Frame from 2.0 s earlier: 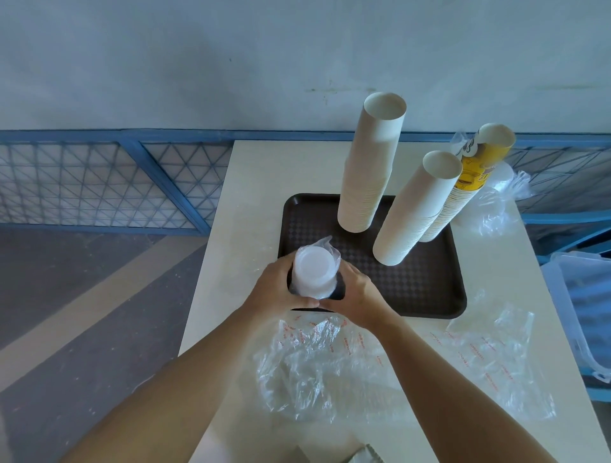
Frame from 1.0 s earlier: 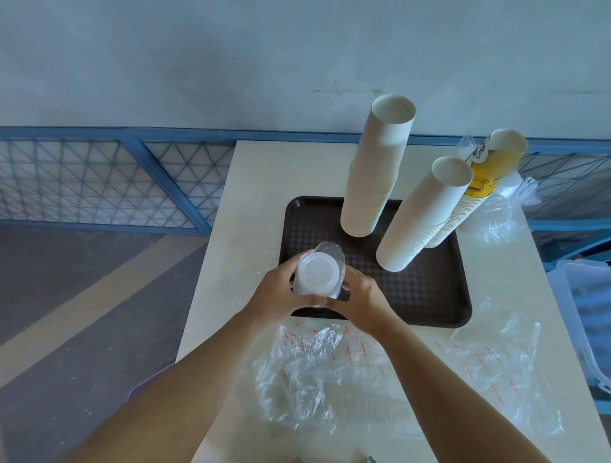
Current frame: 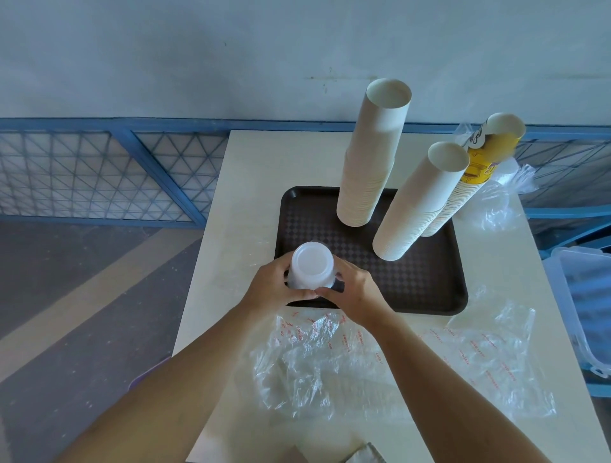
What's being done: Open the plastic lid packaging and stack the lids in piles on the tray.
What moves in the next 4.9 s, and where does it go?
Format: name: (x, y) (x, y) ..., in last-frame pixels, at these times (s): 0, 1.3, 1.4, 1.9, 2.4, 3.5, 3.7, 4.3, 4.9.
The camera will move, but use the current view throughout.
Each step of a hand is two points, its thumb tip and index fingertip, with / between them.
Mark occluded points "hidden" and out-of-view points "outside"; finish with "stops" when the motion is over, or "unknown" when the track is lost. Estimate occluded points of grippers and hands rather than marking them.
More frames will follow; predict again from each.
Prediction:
clear plastic lid sleeve: (312, 278) (297, 283) (296, 283) (295, 282) (296, 280) (327, 274) (337, 275) (340, 277) (333, 283)
small stack of white lids: (312, 261) (309, 264) (308, 264) (308, 263) (308, 263) (381, 272) (416, 281) (423, 286) (427, 287)
small stack of white lids: hidden hidden hidden hidden hidden (327, 268) (336, 269) stops
left hand: (318, 294)/(306, 252) (326, 297)/(307, 266) (323, 297)/(306, 267) (322, 295)/(306, 264) (324, 292)/(305, 257) (335, 296)/(316, 257) (344, 296)/(325, 259) (348, 297)/(326, 260) (346, 298)/(328, 265)
right hand: (317, 292)/(323, 256) (299, 285)/(310, 233) (300, 285)/(308, 238) (299, 286)/(312, 243) (302, 286)/(313, 243) (369, 294)/(390, 251) (401, 300)/(426, 266) (408, 303)/(434, 259) (349, 291)/(354, 247)

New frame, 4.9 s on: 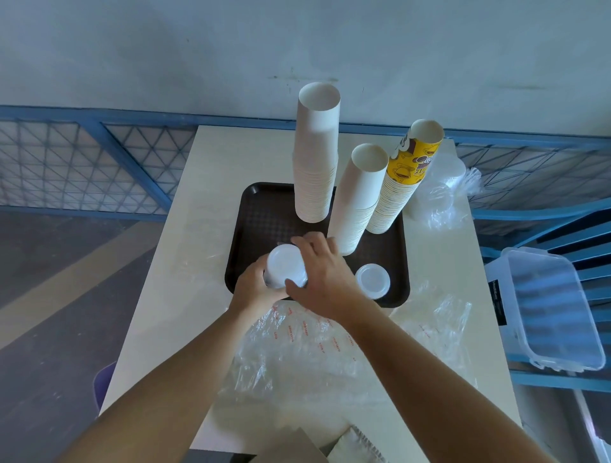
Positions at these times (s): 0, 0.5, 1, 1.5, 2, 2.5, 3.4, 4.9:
clear plastic lid sleeve: (283, 275) (271, 276) (268, 277) (267, 277) (269, 278) (269, 276) (275, 276) (296, 271)
small stack of white lids: (285, 263) (277, 263) (276, 265) (277, 262) (275, 265) (276, 263) (283, 265) (364, 274)
left hand: (293, 290)/(279, 259) (292, 291)/(277, 279) (292, 290)/(281, 273) (289, 284)/(279, 260) (294, 291)/(278, 254) (293, 289)/(280, 253) (292, 291)/(277, 251) (301, 293)/(284, 252)
right hand: (289, 282)/(297, 241) (266, 277)/(280, 239) (274, 282)/(282, 242) (265, 275)/(279, 240) (271, 283)/(281, 244) (275, 279)/(282, 242) (290, 285)/(288, 244) (352, 286)/(359, 259)

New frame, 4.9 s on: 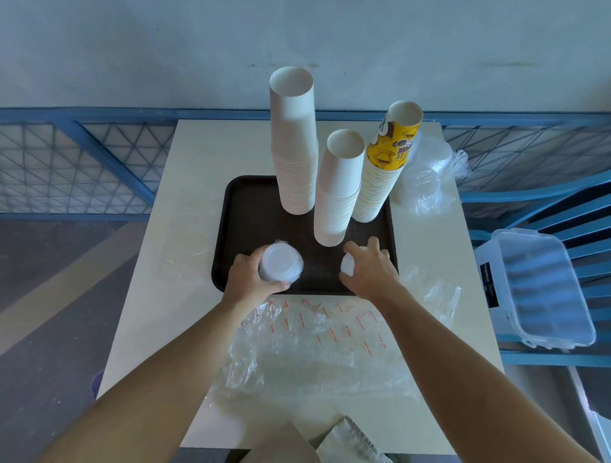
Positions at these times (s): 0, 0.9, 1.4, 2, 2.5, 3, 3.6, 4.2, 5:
clear plastic lid sleeve: (283, 264) (281, 265) (281, 264) (281, 266) (280, 267) (278, 259) (276, 236) (273, 239) (262, 255)
small stack of white lids: (280, 261) (279, 261) (279, 261) (279, 263) (278, 263) (278, 253) (277, 221) (276, 227) (270, 241)
left hand: (289, 286)/(269, 246) (287, 287)/(268, 246) (287, 287)/(267, 246) (289, 291)/(269, 244) (278, 283)/(272, 242) (277, 278)/(270, 241) (267, 236)/(279, 228) (255, 225)/(266, 221) (256, 227)/(263, 230)
right hand: (340, 276)/(346, 249) (340, 275)/(352, 243) (353, 274)/(364, 248) (301, 271)/(302, 247) (286, 284)/(294, 247) (284, 277)/(290, 240) (300, 224)/(286, 217) (301, 223)/(288, 209) (268, 258)/(257, 210)

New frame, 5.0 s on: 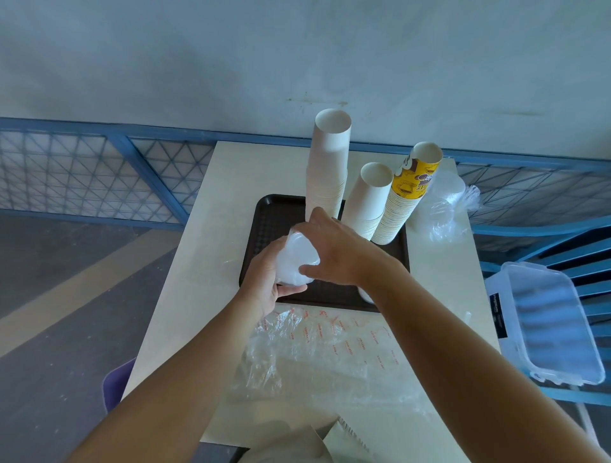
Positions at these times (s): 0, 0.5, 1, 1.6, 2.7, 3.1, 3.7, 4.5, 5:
clear plastic lid sleeve: (293, 265) (290, 265) (293, 263) (297, 263) (297, 258) (309, 260) (312, 263) (317, 264) (327, 261)
small stack of white lids: (302, 253) (299, 250) (305, 250) (306, 252) (318, 221) (378, 272) (373, 282) (384, 279) (395, 277)
small stack of white lids: hidden hidden hidden hidden (296, 261) (304, 266) (307, 269) (313, 270) (326, 264)
left hand: (291, 239)/(294, 244) (292, 241)/(293, 243) (293, 239)/(293, 241) (298, 236)/(295, 240) (292, 236)/(287, 247) (301, 244)/(293, 253) (305, 248)/(297, 256) (311, 250)/(304, 258) (308, 233)/(320, 250)
right hand: (301, 267)/(294, 225) (302, 274)/(293, 225) (303, 278)/(297, 226) (305, 277)/(300, 227) (310, 248)/(322, 204) (372, 299)/(381, 257) (373, 303)/(378, 269) (381, 271)/(380, 250) (341, 257)/(336, 256)

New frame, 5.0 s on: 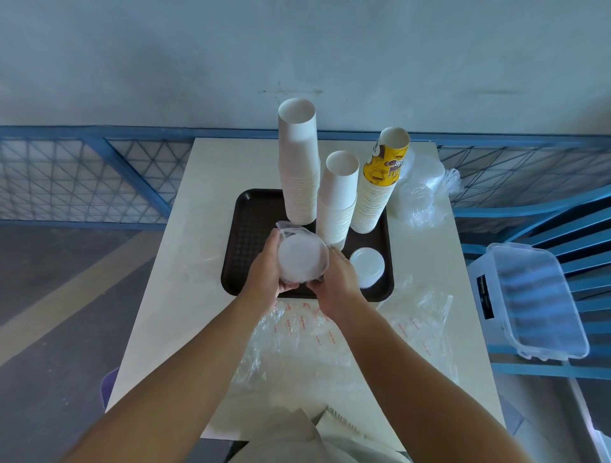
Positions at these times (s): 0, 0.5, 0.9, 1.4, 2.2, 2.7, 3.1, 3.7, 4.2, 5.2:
clear plastic lid sleeve: (302, 253) (302, 259) (298, 258) (296, 257) (298, 267) (299, 260) (298, 260) (300, 254) (286, 264) (292, 262)
small stack of white lids: (301, 256) (302, 259) (305, 257) (304, 255) (301, 259) (303, 250) (297, 255) (292, 238) (291, 248) (307, 250)
left hand: (280, 226)/(295, 242) (287, 247)/(291, 252) (282, 244)/(291, 243) (282, 243)/(288, 246) (292, 268)/(295, 252) (296, 255)/(299, 251) (295, 247)/(296, 250) (292, 242)/(297, 238) (293, 245)/(289, 245) (293, 250)/(301, 256)
right hand: (315, 248)/(310, 248) (321, 249)/(313, 247) (313, 240)/(312, 237) (304, 257)/(305, 236) (301, 257)/(292, 245) (301, 246)/(306, 237) (300, 254)/(306, 244) (317, 253)/(316, 254) (313, 258)/(317, 233) (304, 280)/(301, 226)

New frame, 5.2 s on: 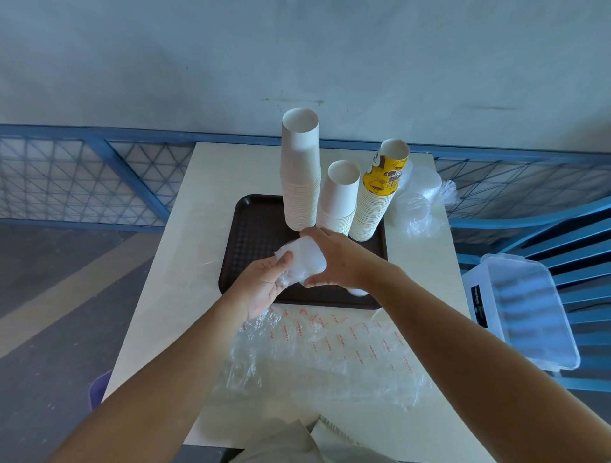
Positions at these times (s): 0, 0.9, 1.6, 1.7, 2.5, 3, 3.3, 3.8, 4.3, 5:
clear plastic lid sleeve: (291, 268) (294, 271) (300, 268) (300, 267) (299, 267) (302, 273) (307, 279) (309, 281) (313, 280) (312, 274)
small stack of white lids: (306, 257) (311, 260) (321, 261) (321, 260) (344, 261) (372, 259) (361, 266) (356, 268) (357, 269) (364, 264)
left hand: (293, 256)/(300, 262) (296, 256)/(303, 253) (302, 252)/(311, 253) (303, 251)/(312, 253) (296, 257)/(304, 258) (297, 259)/(294, 275) (304, 264)/(300, 275) (307, 266)/(302, 276) (310, 264)/(304, 283) (315, 252)/(306, 258)
right hand: (303, 286)/(301, 232) (313, 288)/(306, 234) (322, 289)/(313, 233) (322, 290)/(315, 231) (348, 288)/(344, 238) (372, 290)/(373, 241) (367, 294)/(364, 250) (358, 294)/(349, 241) (350, 283)/(357, 246) (356, 257)/(363, 244)

